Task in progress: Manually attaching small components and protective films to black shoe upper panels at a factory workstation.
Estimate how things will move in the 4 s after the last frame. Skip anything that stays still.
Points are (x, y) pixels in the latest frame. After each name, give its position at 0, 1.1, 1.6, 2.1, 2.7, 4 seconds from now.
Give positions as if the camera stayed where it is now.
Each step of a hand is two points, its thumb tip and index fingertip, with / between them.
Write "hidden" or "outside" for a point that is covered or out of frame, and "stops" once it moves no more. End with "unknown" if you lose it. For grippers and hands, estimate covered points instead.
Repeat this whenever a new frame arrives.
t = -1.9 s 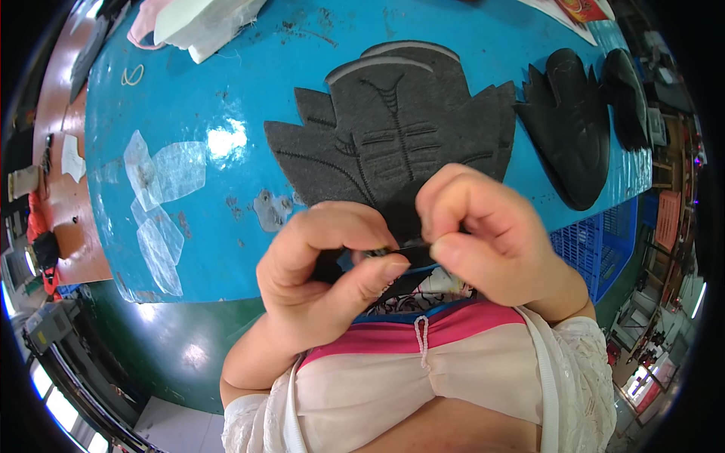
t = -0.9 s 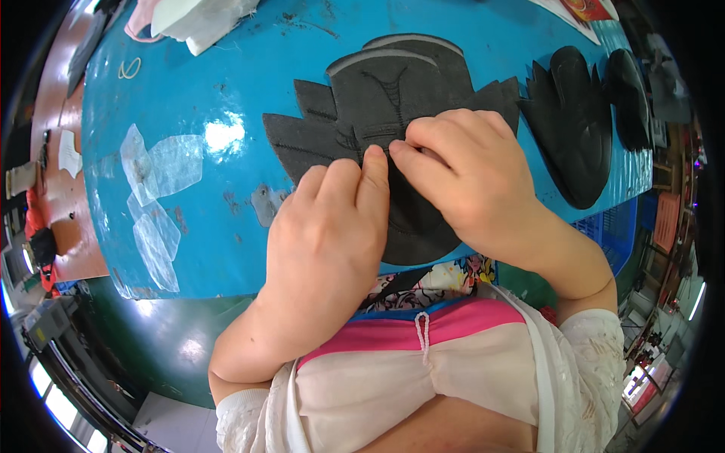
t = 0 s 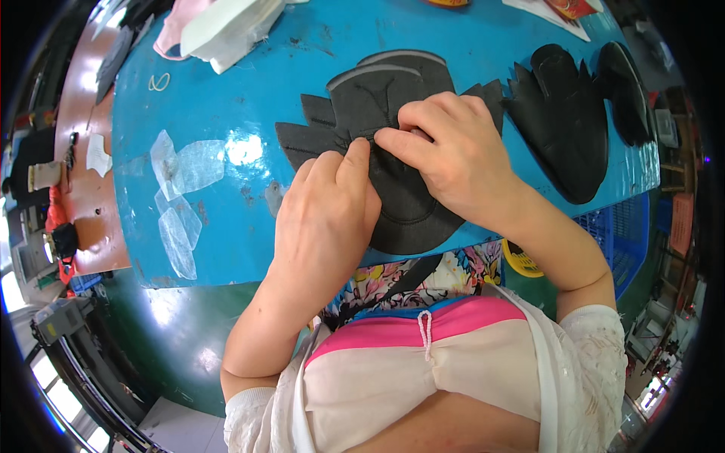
large bundle of black strips: hidden (318, 189) (329, 201) (390, 251) hidden hidden
small bundle of black strips: hidden (371, 229) (397, 235) stops
left hand: (356, 180)/(362, 141) (298, 197)/(299, 175) (339, 206)/(336, 172) (402, 254)/(402, 249) (381, 207)/(390, 197) (402, 228)/(406, 216)
right hand: (414, 150)/(398, 139) (408, 219)/(416, 212) (414, 191)/(419, 184) (425, 247)/(430, 240) (434, 155)/(440, 150) (420, 233)/(427, 219)

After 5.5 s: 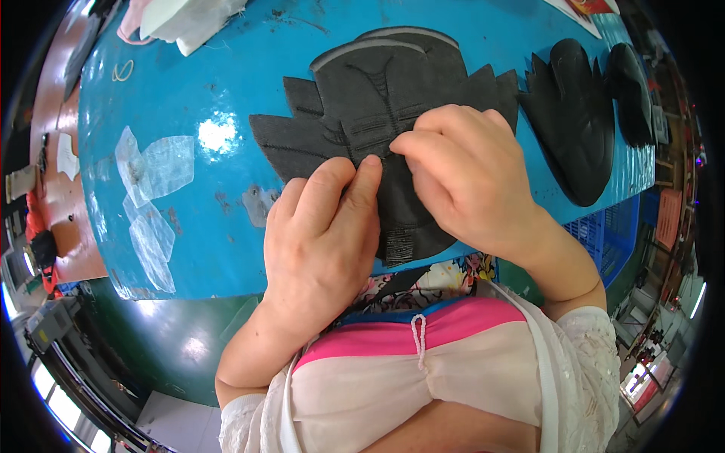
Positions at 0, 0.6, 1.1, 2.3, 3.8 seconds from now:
large bundle of black strips: hidden (291, 228) (390, 274) (397, 222) (393, 241)
small bundle of black strips: (399, 245) (399, 245) (398, 251) hidden (420, 201)
left hand: (356, 204)/(372, 163) (309, 184)/(318, 162) (412, 282)/(409, 207) (403, 245)/(393, 175) (440, 271)/(431, 177)
right hand: (416, 165)/(407, 149) (433, 220)/(437, 184) (401, 300)/(428, 258) (625, 104)/(633, 104) (457, 207)/(446, 197)

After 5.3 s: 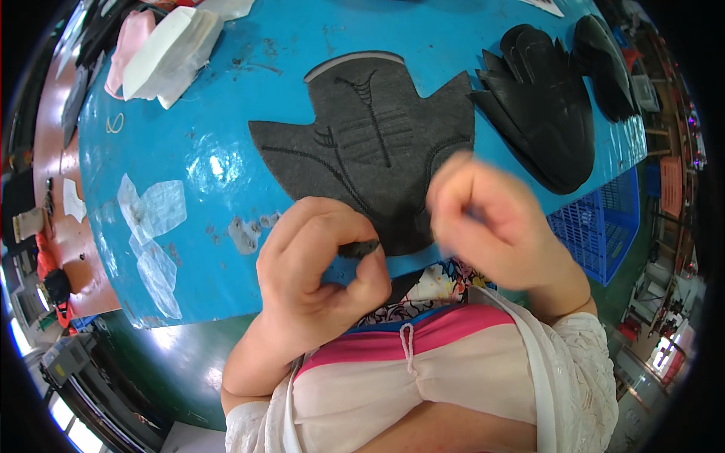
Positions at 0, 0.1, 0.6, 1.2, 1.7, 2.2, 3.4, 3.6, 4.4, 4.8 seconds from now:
large bundle of black strips: (358, 248) (362, 233) (375, 242) (382, 242) (389, 242) (364, 243) (362, 263) (358, 256) (346, 231) (341, 219)
left hand: (367, 245)/(364, 236) (364, 238)/(364, 224) (376, 249)/(373, 231) (388, 223)/(388, 210) (397, 240)/(403, 226) (383, 257)/(374, 240) (375, 267)/(367, 250) (348, 242)/(350, 224) (344, 227)/(354, 212) (343, 213)/(345, 201)
right hand: (436, 225)/(444, 215) (428, 161)/(438, 152) (424, 151)/(428, 143) (430, 162)/(420, 146) (419, 246)/(420, 229) (396, 247)/(405, 232) (393, 256)/(396, 243) (402, 168)/(408, 162) (408, 162)/(396, 143) (410, 167)/(397, 152)

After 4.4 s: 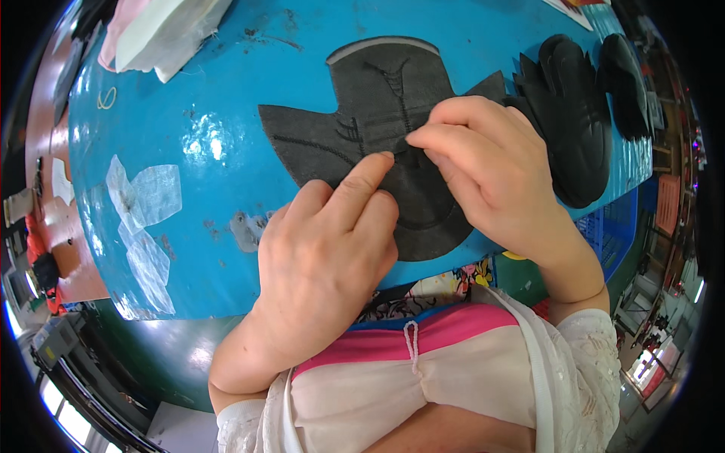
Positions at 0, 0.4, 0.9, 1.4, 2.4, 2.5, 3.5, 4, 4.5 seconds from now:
large bundle of black strips: (363, 232) (357, 219) (382, 276) (354, 260) (231, 171) stops
small bundle of black strips: hidden hidden hidden (365, 257) (423, 230) (424, 234) hidden hidden hidden
left hand: (358, 226)/(373, 212) (359, 211)/(364, 201) (396, 291)/(404, 265) (378, 280)/(362, 226) (352, 250)/(380, 166) (416, 257)/(408, 190) (398, 218)/(414, 201) (404, 209)/(424, 175) (412, 178)/(419, 136)
right hand: (434, 162)/(424, 140) (436, 168)/(426, 151) (414, 281)/(414, 270) (400, 277)/(390, 269) (439, 231)/(435, 216) (441, 241)/(439, 224) (452, 134)/(454, 132) (454, 139)/(451, 129) (462, 152)/(453, 130)

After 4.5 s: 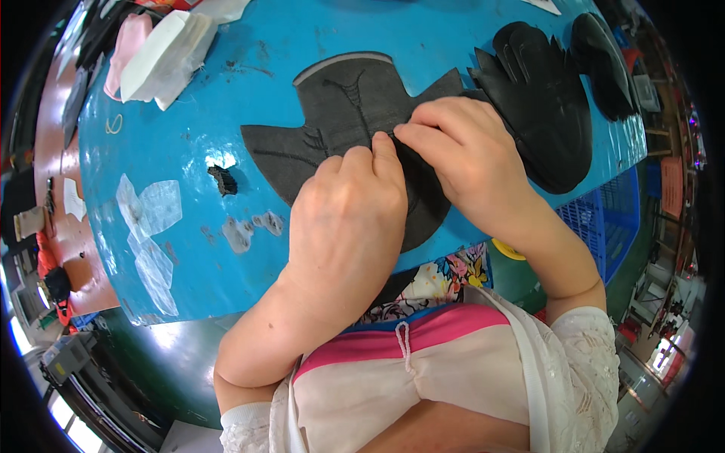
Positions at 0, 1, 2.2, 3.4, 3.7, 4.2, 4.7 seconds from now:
small bundle of black strips: hidden (381, 258) hidden hidden (378, 238) hidden hidden
left hand: (382, 178)/(385, 140) (379, 274)/(366, 253) (355, 245)/(353, 229) (340, 205)/(339, 198) (380, 246)/(376, 233) (358, 209)/(365, 177) (362, 189)/(375, 154)
right hand: (426, 150)/(415, 131) (390, 265)/(392, 260) (413, 167)/(409, 161) (404, 160)/(389, 149) (396, 246)/(397, 232) (418, 118)/(424, 113) (412, 120)/(419, 112)

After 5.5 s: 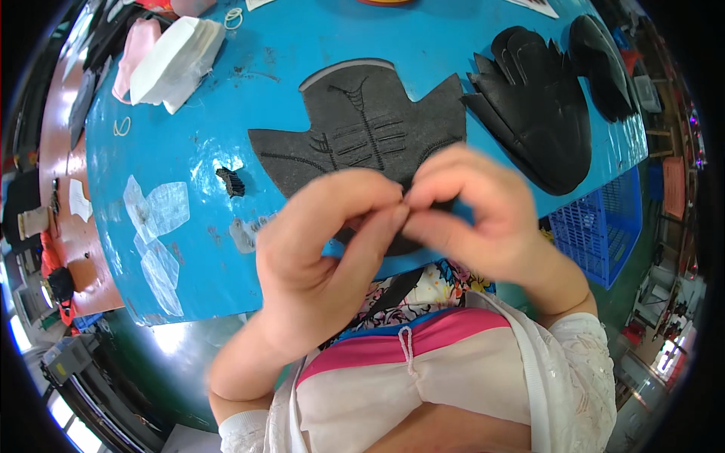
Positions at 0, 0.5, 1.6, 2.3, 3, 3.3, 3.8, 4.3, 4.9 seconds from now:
black shoe upper panel: (367, 145) (367, 145) (367, 145) (367, 145) (559, 100) (562, 86) (537, 108) (574, 65) hidden
stack of black shoe upper panels: (537, 116) (537, 116) (537, 116) (537, 116) (537, 116) (537, 116) (538, 112) (586, 84) (563, 170)
small bundle of black strips: hidden (367, 241) hidden (325, 204) (312, 259) (274, 214) (213, 132) stops
left hand: (388, 221)/(391, 192) (379, 261)/(367, 233) (334, 188)/(347, 144) (336, 196)/(324, 157) (329, 227)/(321, 213) (215, 211)/(207, 185) (191, 97)/(188, 85) (480, 140)/(584, 104) (501, 197)/(466, 98)
right hand: (412, 218)/(418, 193) (399, 240)/(402, 238) (397, 125)/(397, 122) (457, 169)/(476, 132) (583, 123)/(639, 122) (553, 141)/(543, 128) (523, 174)/(550, 121) (600, 116)/(601, 89) (627, 213)/(590, 79)

